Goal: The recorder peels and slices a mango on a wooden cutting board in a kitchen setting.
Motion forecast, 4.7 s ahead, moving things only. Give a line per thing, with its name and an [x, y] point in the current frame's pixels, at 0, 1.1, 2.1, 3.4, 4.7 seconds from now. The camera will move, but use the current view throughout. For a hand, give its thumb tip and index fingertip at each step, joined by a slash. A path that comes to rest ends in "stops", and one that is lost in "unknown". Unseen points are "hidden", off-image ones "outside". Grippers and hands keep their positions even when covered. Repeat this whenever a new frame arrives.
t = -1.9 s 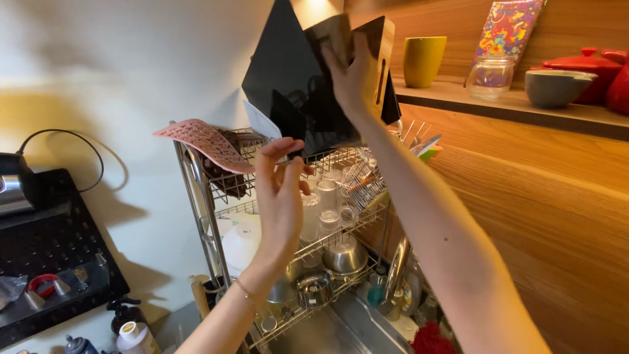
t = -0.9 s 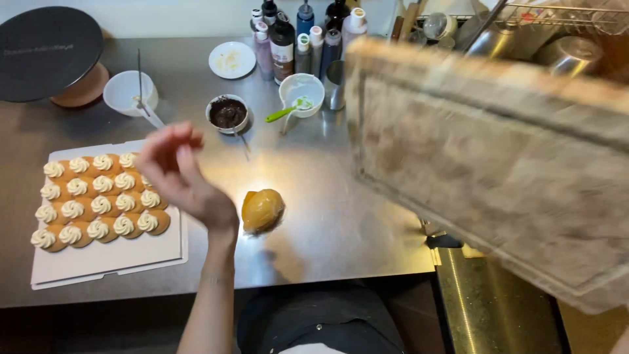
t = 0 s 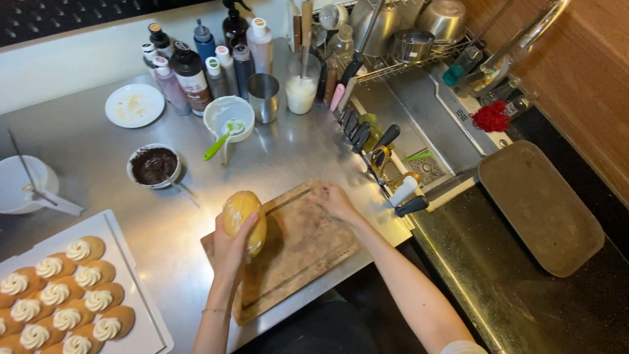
oval mango half in plastic wrap: [245, 220] [317, 193] [311, 159] [316, 155] [316, 155]
cut mango piece: hidden [337, 195] [352, 216] [250, 259] [261, 234]
clear plastic wrap: hidden hidden hidden [253, 256] [283, 251]
left hand: [258, 209]/[236, 208] [330, 179]/[319, 180] [316, 158]/[302, 152] [234, 256]/[236, 239] [271, 224]/[277, 222]
right hand: [307, 199]/[320, 190] [334, 183]/[340, 181] [346, 214]/[350, 203] [265, 253]/[264, 247] [288, 267]/[285, 254]

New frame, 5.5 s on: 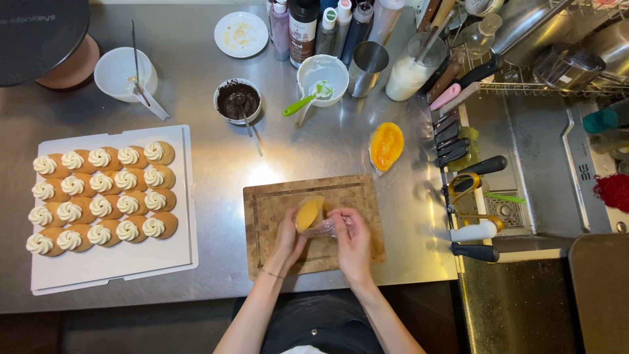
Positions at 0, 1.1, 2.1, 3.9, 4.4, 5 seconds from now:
cut mango piece: [310, 214] [362, 243] [348, 212] [298, 206] [309, 210] [305, 204]
clear plastic wrap: [329, 226] [374, 232] [375, 255] [380, 177] stops
large black-handled knife: hidden hidden hidden hidden [333, 223] [317, 224]
left hand: [298, 204]/[309, 203] [329, 202]/[355, 197] [331, 203]/[347, 196] [310, 226]/[287, 188] [314, 230]/[302, 195] [309, 221]/[300, 189]
right hand: [335, 216]/[329, 213] [384, 221]/[381, 214] [374, 245]/[368, 243] unknown

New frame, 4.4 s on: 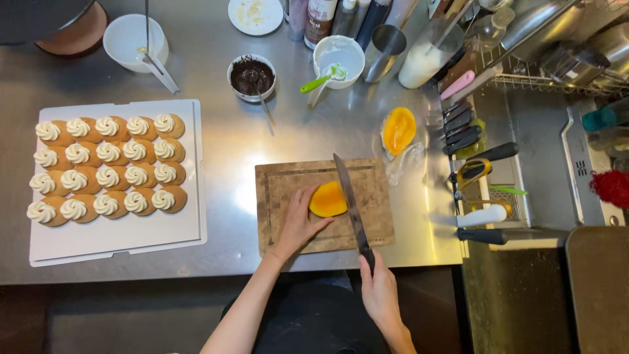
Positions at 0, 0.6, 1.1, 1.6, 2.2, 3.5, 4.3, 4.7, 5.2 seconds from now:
cut mango piece: [328, 200] [324, 193] [320, 193] [313, 194] [317, 190] [317, 189] [320, 190] [315, 192] [322, 205]
large black-handled knife: [353, 211] [336, 213] [319, 184] [344, 230] [327, 212] [322, 210] [339, 210] [376, 198] [296, 246]
left hand: [333, 220]/[320, 184] [328, 211]/[317, 178] [326, 212]/[314, 177] [325, 210]/[308, 178] [320, 206]/[308, 178] [310, 203]/[305, 184] [301, 198]/[300, 186] [326, 202]/[304, 178] [300, 185]/[315, 185]
right hand: [363, 260]/[362, 255] [349, 250]/[356, 258] [329, 216]/[337, 225] [360, 271]/[365, 279] [341, 250]/[351, 260] [338, 242]/[349, 252] [357, 257]/[353, 257] [379, 246]/[365, 256] [344, 270]/[347, 229]

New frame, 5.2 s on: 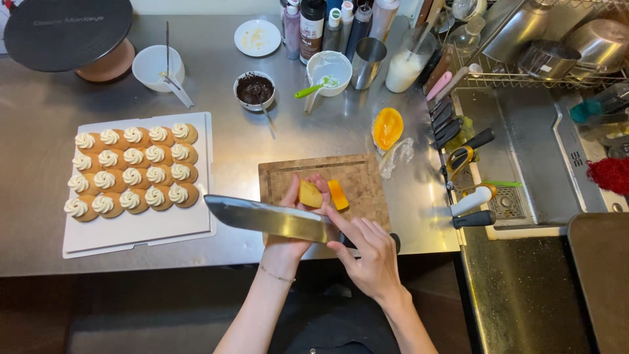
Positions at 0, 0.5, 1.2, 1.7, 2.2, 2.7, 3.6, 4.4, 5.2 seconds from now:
cut mango piece: [311, 194] [314, 195] [314, 204] [314, 209] [312, 217] [311, 235] [312, 232] [312, 220] [309, 212]
large black-handled knife: [285, 221] [284, 212] [280, 219] [280, 219] [278, 218] [281, 214] [291, 201] [359, 193] [331, 243]
wide strip of mango peel: hidden hidden hidden [316, 218] [316, 227] [324, 237] [336, 236] [371, 194] [345, 190]
left hand: [291, 176]/[305, 177] [295, 178]/[308, 177] [300, 178]/[311, 184] [298, 179]/[311, 189] [288, 183]/[312, 203] [269, 194]/[320, 218] [297, 211]/[330, 197] [317, 231]/[315, 214] [307, 225]/[312, 208]
right hand: [325, 243]/[329, 208] [327, 235]/[327, 204] [331, 246]/[333, 209] [334, 250]/[332, 214] [336, 248]/[335, 214] [343, 248]/[337, 220] [351, 245]/[349, 211] [373, 209]/[362, 207] [347, 283]/[358, 297]

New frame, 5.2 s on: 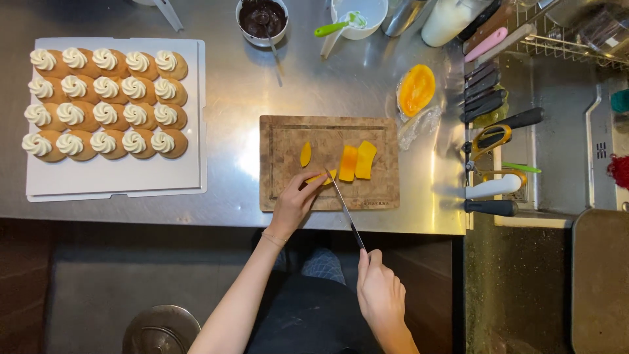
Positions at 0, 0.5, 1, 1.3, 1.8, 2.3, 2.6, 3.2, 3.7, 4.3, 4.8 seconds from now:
cut mango piece: [322, 178] [321, 177] [323, 178] [318, 176] [330, 178] [352, 178] [357, 151] [355, 167] [353, 185] stops
large black-handled knife: [346, 211] [335, 200] [347, 214] [342, 211] [341, 213] [402, 195] [399, 182] [403, 178] [397, 164] [424, 149] [420, 131]
mango slice: [348, 163] [348, 163] [348, 163] [348, 163] [348, 163] [348, 163] [361, 145] [357, 153] [362, 150] [404, 164] [475, 249]
left hand: [320, 192]/[326, 174] [318, 191]/[325, 175] [320, 187]/[319, 175] [319, 187]/[320, 174] [321, 186]/[321, 174] [340, 160]/[330, 160] [330, 130]/[320, 128] [340, 142]/[329, 126] [348, 146]/[334, 126] [363, 164]/[360, 117] [367, 184]/[365, 136]
right hand: [362, 255]/[372, 268] [349, 238]/[356, 250] [362, 259]/[370, 269] [355, 254]/[365, 266] [351, 250]/[360, 264] [415, 246]/[407, 255] [413, 227]/[402, 240] [415, 222]/[404, 232] [408, 208]/[396, 214] [409, 197]/[395, 194] [381, 195]/[391, 181]

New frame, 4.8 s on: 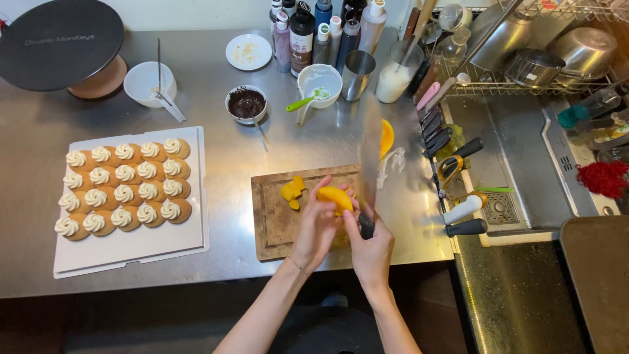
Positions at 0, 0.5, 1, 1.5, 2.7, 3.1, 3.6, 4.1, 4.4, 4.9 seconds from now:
large black-handled knife: [370, 167] [294, 218] [294, 215] [290, 217] [281, 221] [279, 221] [288, 213] [293, 204] [359, 196] [342, 233]
mango slice: [334, 197] [321, 197] [317, 199] [313, 204] [306, 223] [296, 240] [292, 254] [309, 230] [318, 214] [325, 201]
long strip of mango peel: hidden hidden hidden [325, 210] [321, 230] [320, 239] [329, 246] [329, 233] [366, 244] [348, 270]
left hand: [331, 210]/[330, 174] [303, 174]/[318, 178] [302, 174]/[311, 178] [303, 172]/[310, 182] [261, 177]/[315, 206] [253, 185]/[314, 222] [264, 187]/[324, 235] [325, 242]/[324, 217] [329, 227]/[325, 211] [325, 216]/[325, 204]
right hand: [344, 219]/[353, 208] [335, 250]/[337, 210] [338, 245]/[337, 210] [341, 247]/[340, 213] [343, 251]/[337, 216] [343, 252]/[336, 217] [355, 247]/[348, 220] [350, 240]/[345, 217] [378, 244]/[370, 232] [362, 272]/[355, 268]

